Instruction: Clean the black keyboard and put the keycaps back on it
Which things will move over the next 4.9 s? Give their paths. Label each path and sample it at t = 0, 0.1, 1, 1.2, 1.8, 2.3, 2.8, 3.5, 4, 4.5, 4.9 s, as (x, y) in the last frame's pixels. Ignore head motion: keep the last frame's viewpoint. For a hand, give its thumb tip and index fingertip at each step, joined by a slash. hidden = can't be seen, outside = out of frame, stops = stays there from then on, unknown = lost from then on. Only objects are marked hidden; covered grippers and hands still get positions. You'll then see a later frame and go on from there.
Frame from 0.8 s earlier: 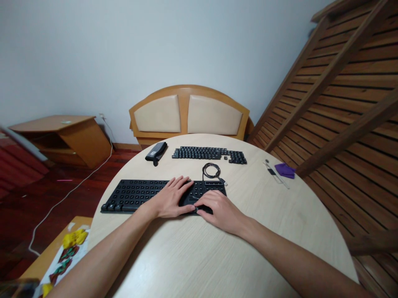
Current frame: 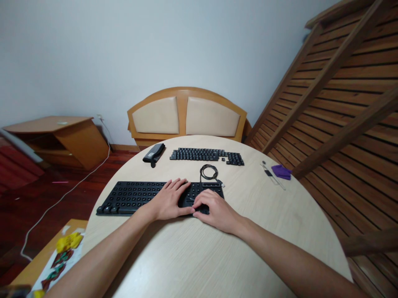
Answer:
black keycap: (228, 162) (228, 162) (228, 162) (228, 162) (228, 162) (227, 162) (227, 162) (205, 201) (197, 209) stops
right hand: (194, 213)/(194, 211) (194, 213)/(194, 212) (194, 215)/(194, 211) (194, 214)/(194, 211) (194, 214)/(194, 212) (226, 172)/(223, 167) (230, 169)/(225, 161) (207, 205)/(203, 199) (198, 215)/(196, 211) stops

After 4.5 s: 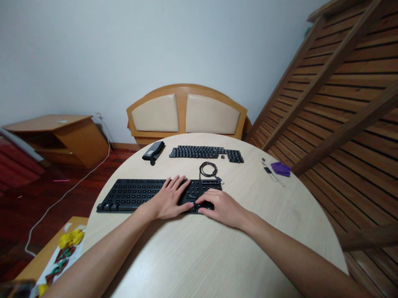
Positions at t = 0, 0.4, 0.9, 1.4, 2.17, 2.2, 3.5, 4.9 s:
wide black keycap: (233, 161) (233, 161) (233, 161) (233, 161) (233, 161) (233, 161) (233, 161) (210, 196)
right hand: (199, 211)/(195, 206) (199, 212)/(196, 205) (199, 211)/(194, 199) (199, 211)/(195, 199) (199, 211)/(196, 205) (199, 211)/(196, 204) (235, 172)/(233, 160) (212, 196)/(208, 195)

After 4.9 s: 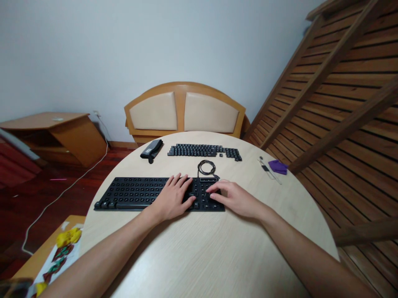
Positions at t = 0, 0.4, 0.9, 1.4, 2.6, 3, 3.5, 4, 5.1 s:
wide black keycap: (208, 194) (208, 198) (206, 202) (207, 204) (206, 206) (206, 206) (206, 207) hidden hidden
black keycap: (236, 159) (236, 159) (236, 159) (236, 159) (236, 159) (236, 159) (236, 159) (236, 159) (229, 174)
left hand: (194, 197)/(192, 180) (205, 201)/(207, 198) (202, 204)/(203, 203) (202, 206)/(203, 204) (206, 207)/(205, 209) (206, 207)/(204, 211) (205, 210)/(205, 208) stops
right hand: (210, 194)/(206, 193) (209, 199)/(207, 199) (209, 202)/(206, 202) (209, 205)/(207, 204) (209, 206)/(207, 208) (211, 206)/(210, 211) (213, 196)/(211, 196) (234, 171)/(236, 159) (230, 175)/(224, 171)

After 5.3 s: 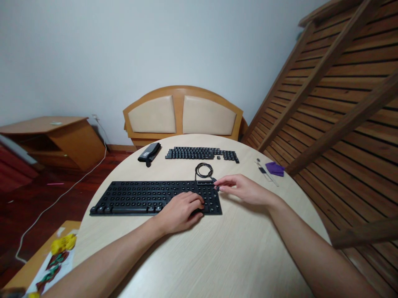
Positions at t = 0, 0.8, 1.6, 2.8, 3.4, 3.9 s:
black keycap: (217, 188) (212, 206) (211, 208) stops
right hand: (218, 189)/(213, 187) (214, 209)/(209, 208) stops

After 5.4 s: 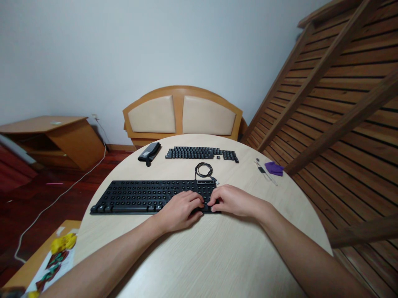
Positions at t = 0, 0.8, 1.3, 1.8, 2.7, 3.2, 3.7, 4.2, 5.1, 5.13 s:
long black keycap: (237, 161) (237, 161) (237, 161) (237, 161) (237, 161) (236, 160) (236, 160) (235, 160) (228, 186) (228, 186)
right hand: (212, 210)/(208, 209) (212, 210)/(208, 208) (213, 209)/(208, 208) (214, 209)/(209, 210) (237, 171)/(236, 162) (235, 171)/(232, 162) (235, 170)/(233, 164) (234, 169)/(232, 163) (230, 190)/(225, 183) (229, 190)/(225, 183)

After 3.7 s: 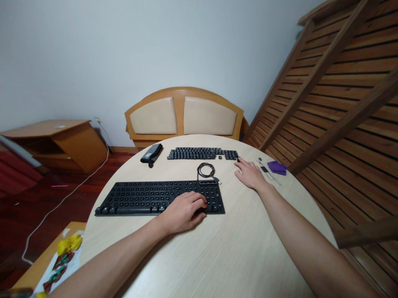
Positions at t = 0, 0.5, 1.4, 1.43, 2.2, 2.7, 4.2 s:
long black keycap: (238, 161) (237, 160) (231, 187) (231, 187) (223, 196) (223, 204) (221, 208)
right hand: (237, 170)/(235, 164) (236, 169)/(234, 163) (233, 191)/(228, 183) (232, 191)/(228, 183) (223, 201)/(218, 197) (224, 213)/(219, 204) (222, 212)/(217, 207)

